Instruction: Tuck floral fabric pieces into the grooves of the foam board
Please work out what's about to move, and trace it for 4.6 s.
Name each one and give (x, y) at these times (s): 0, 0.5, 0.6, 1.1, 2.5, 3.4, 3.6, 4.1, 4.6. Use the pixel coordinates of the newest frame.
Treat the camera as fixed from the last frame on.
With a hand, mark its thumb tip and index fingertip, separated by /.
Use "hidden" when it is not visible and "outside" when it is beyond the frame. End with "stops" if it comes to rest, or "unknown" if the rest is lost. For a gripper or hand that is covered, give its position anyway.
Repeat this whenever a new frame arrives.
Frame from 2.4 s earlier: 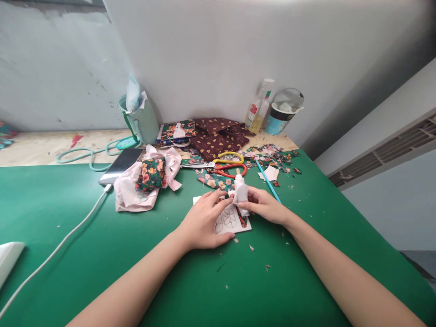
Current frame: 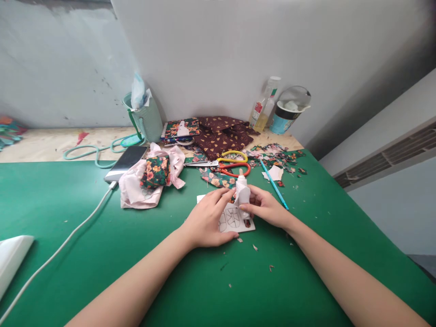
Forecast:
tissue-wrapped wooden tucking tool: (243, 193) (243, 192) (243, 192) (245, 187) (251, 182) (263, 184) (264, 184) (262, 185) (259, 184)
right hand: (239, 206)/(235, 193) (239, 205)/(235, 190) (239, 205)/(235, 189) (240, 201)/(236, 186) (243, 192)/(246, 180) (247, 190)/(255, 188) (247, 191)/(254, 189) (246, 191)/(252, 187) (245, 192)/(252, 185)

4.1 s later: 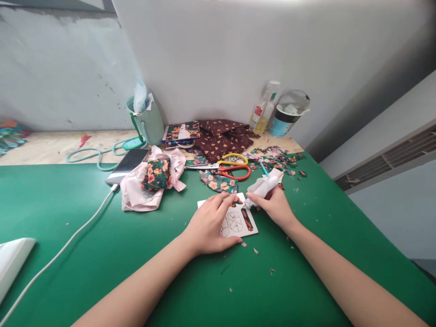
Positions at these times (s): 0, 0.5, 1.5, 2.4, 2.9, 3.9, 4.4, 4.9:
white grooved foam board: (228, 217) (228, 217) hidden (217, 208) stops
tissue-wrapped wooden tucking tool: (263, 188) (259, 187) (260, 186) (267, 190) (266, 192) (267, 190) (255, 220) (252, 221)
right hand: (246, 194)/(253, 190) (246, 195)/(252, 188) (246, 193)/(253, 184) (250, 198)/(252, 194) (249, 199)/(251, 196) (249, 196)/(252, 195) (246, 208)/(240, 206) (245, 207)/(241, 206)

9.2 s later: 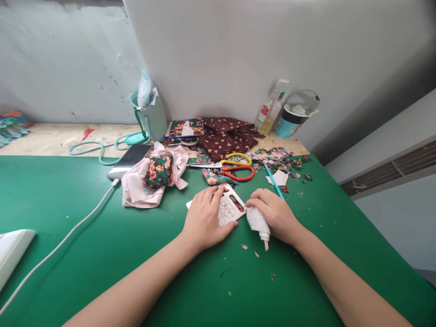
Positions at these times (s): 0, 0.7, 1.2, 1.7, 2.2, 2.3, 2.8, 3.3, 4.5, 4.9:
white grooved foam board: (217, 208) (218, 209) (217, 208) (222, 210) (225, 207) stops
tissue-wrapped wooden tucking tool: (258, 223) (256, 226) (257, 224) (270, 215) (287, 234) (288, 237) (284, 236) (286, 236) (280, 229) (282, 228)
left hand: (235, 221)/(226, 189) (235, 221)/(227, 188) (235, 222)/(227, 188) (237, 225)/(231, 187) (240, 224)/(238, 195) (239, 223)/(238, 195) (240, 222)/(233, 191) (239, 221)/(234, 190) (239, 220)/(230, 189) (238, 219)/(229, 188)
right hand: (252, 206)/(247, 206) (249, 208)/(248, 210) (250, 207)/(247, 208) (263, 201)/(255, 197) (271, 208)/(268, 204) (269, 211)/(267, 206) (262, 215)/(262, 210) (263, 213)/(259, 210) (254, 213)/(257, 209) (259, 210)/(256, 208)

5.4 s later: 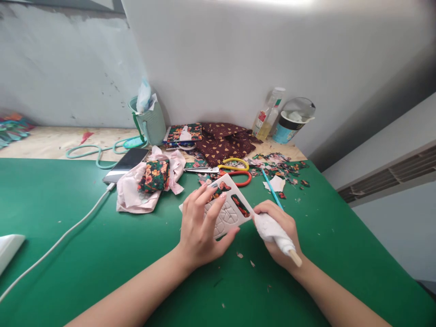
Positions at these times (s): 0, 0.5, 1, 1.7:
white grooved foam board: (219, 210) (239, 183) (208, 199) (211, 204)
tissue-wrapped wooden tucking tool: (275, 235) (307, 220) (266, 233) (252, 227)
left hand: (233, 226)/(227, 196) (226, 218)/(193, 181) (233, 219)/(232, 218) (237, 226)/(233, 224)
right hand: (253, 220)/(254, 219) (275, 200)/(269, 203) (254, 223)/(251, 209) (260, 185)/(254, 178)

